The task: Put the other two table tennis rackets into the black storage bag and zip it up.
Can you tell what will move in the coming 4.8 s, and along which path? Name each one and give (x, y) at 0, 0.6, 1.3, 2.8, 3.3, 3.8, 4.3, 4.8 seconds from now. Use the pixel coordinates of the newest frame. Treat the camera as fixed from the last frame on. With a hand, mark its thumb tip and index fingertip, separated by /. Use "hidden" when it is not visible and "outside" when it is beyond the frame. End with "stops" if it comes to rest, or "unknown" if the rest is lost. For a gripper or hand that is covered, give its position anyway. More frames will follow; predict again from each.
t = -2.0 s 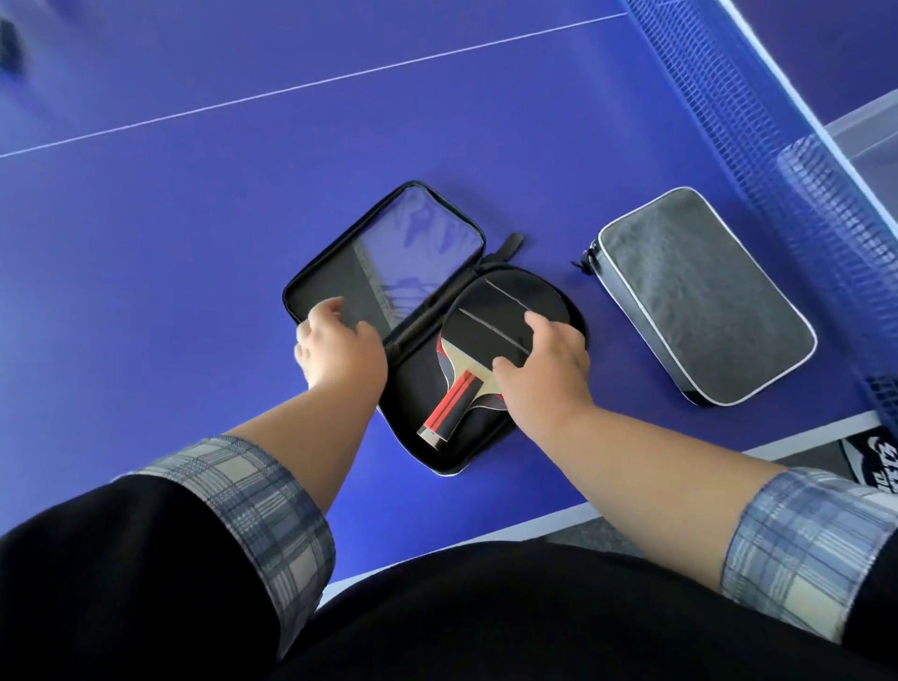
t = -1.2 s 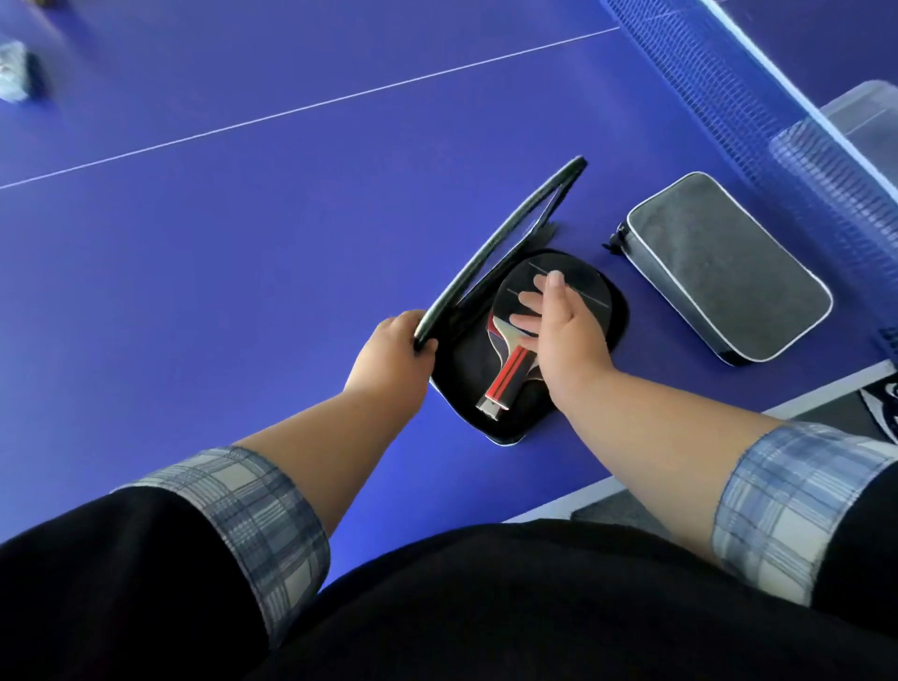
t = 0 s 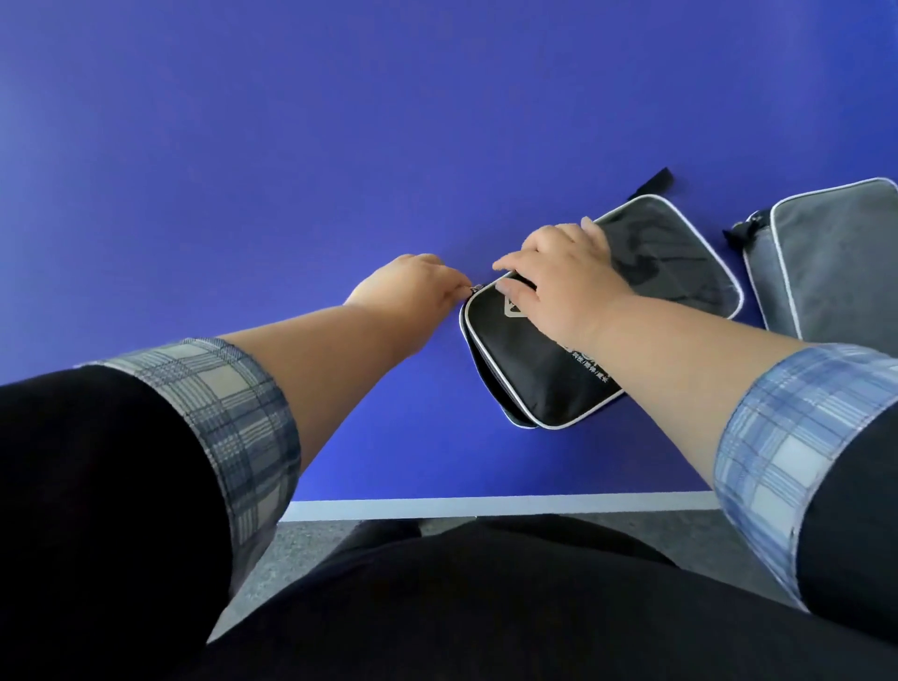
black racket bag with clear window and white logo: (603, 309) (595, 287) (604, 287) (617, 284) (611, 281) (629, 269) (623, 277) (598, 281)
left hand: (459, 281)/(470, 287) (454, 304)/(450, 323) (462, 342)/(458, 356) (582, 327)/(606, 282) (582, 333)/(601, 291) (697, 356)/(721, 260) (678, 346)/(710, 273) (670, 352)/(711, 277)
right hand: (501, 281)/(499, 267) (525, 213)/(521, 230) (473, 331)/(448, 349) (543, 371)/(544, 380) (661, 366)/(675, 364) (730, 336)/(742, 343) (738, 304)/(731, 305) unknown

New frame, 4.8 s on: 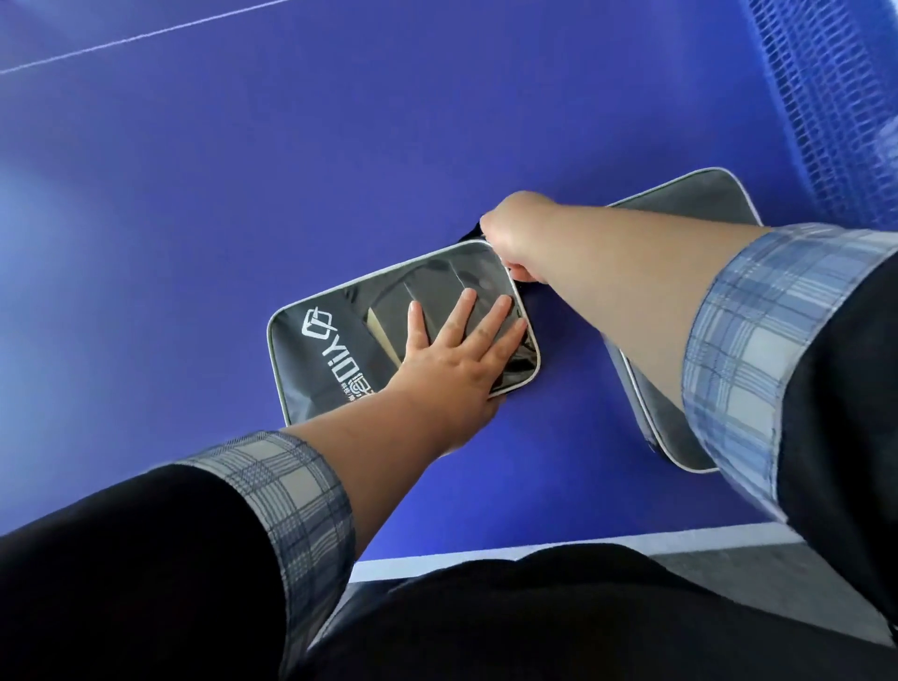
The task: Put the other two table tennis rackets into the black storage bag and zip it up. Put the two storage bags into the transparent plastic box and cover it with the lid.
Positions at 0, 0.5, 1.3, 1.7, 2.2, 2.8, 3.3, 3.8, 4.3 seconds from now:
black racket bag with clear window and white logo: (403, 337) (403, 347) (395, 379) (450, 382) (716, 336) (719, 338) (709, 330) (752, 342) hidden
gray racket bag with white piping: (688, 211) (688, 211) (688, 211) (688, 211) hidden hidden hidden hidden outside
left hand: (503, 394)/(518, 314) (516, 391)/(513, 311) (368, 318)/(358, 313) (396, 340)/(395, 329) (677, 347)/(631, 364) (679, 357)/(609, 343) (702, 209)/(643, 222) (687, 209)/(652, 239) unknown

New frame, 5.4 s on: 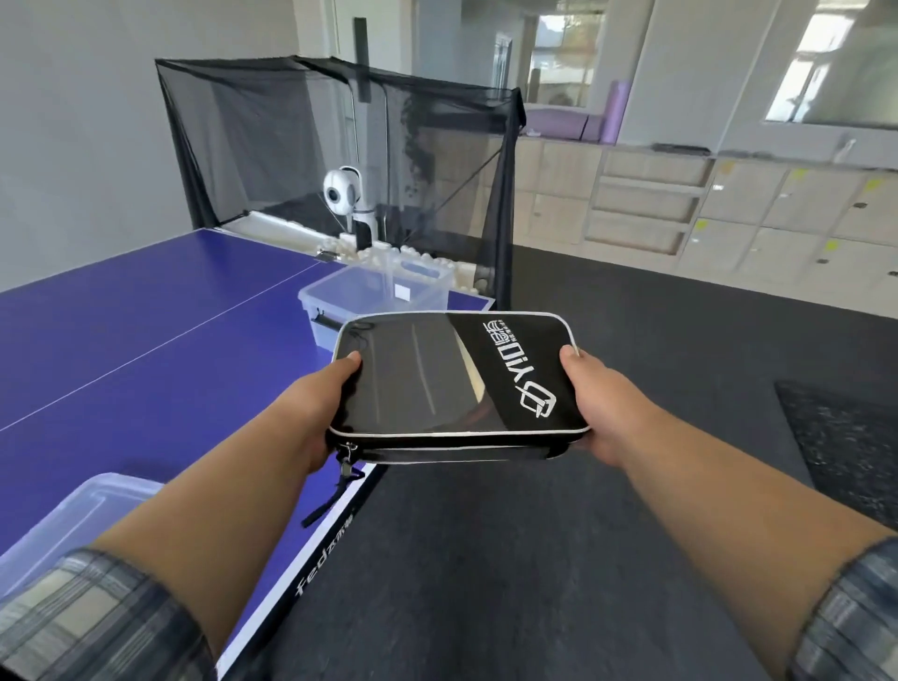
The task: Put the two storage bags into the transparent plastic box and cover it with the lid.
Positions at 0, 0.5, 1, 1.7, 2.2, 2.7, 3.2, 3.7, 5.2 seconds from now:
black racket bag with clear window and white logo: (457, 379) (469, 288) (419, 244) (382, 285) (384, 319) stops
gray racket bag with white piping: (456, 455) (477, 331) (439, 272) hidden hidden hidden hidden hidden hidden
transparent plastic lid: (70, 527) (70, 527) (70, 527) (70, 527) (70, 527) (70, 527) (70, 527) (123, 613) (297, 291)
left hand: (361, 355)/(369, 377) (409, 274)/(410, 290) (368, 248)/(370, 261) (349, 291)/(356, 297) (354, 319)/(353, 331) (331, 283)/(319, 285) (179, 548)/(139, 580) (164, 653)/outside (378, 300)/(366, 280)
right hand: (566, 351)/(552, 351) (532, 268)/(523, 273) (450, 216)/(443, 221) (401, 260)/(397, 271) (401, 289)/(402, 302) (327, 254)/(316, 248) (235, 425)/(221, 432) (227, 500)/(232, 503) (379, 265)/(375, 261)

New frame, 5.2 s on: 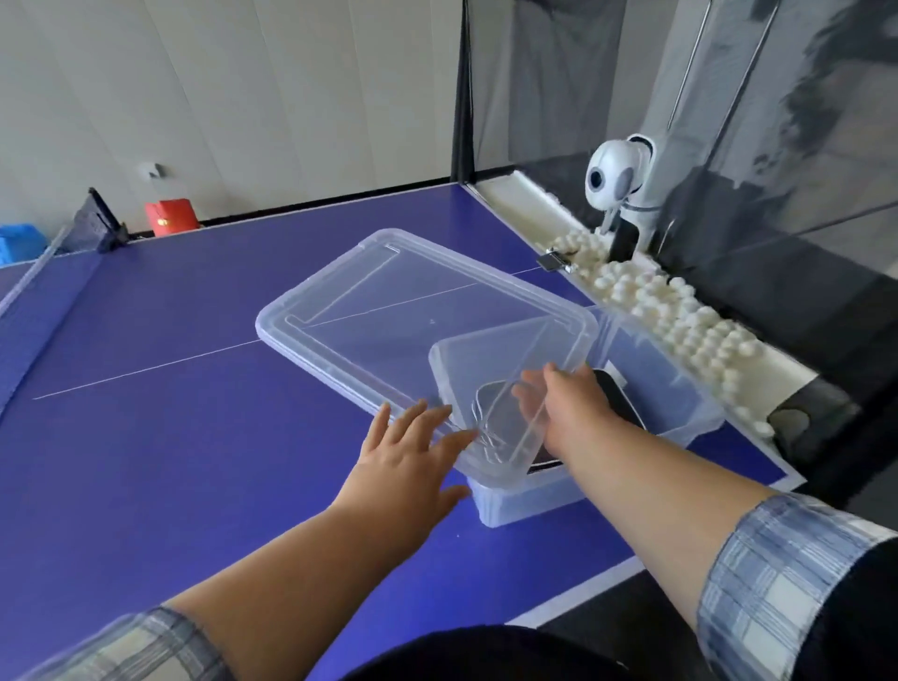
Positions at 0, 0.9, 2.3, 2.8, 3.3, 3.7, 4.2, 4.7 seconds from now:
transparent plastic lid: (428, 344) (570, 388) (568, 377) (573, 375) (567, 376) stops
left hand: (469, 485)/(474, 425) (677, 441)/(669, 415) (642, 327)/(628, 310) (635, 335)/(630, 309) (654, 344)/(651, 331) (607, 353)/(594, 326) (470, 401)/(417, 422) (480, 406)/(447, 403)
right hand: (548, 371)/(548, 359) (636, 337)/(638, 327) (634, 337)/(649, 343) (647, 358)/(652, 342) (650, 365)/(653, 334) (632, 362)/(629, 325) (467, 384)/(458, 359) (463, 373)/(456, 354)

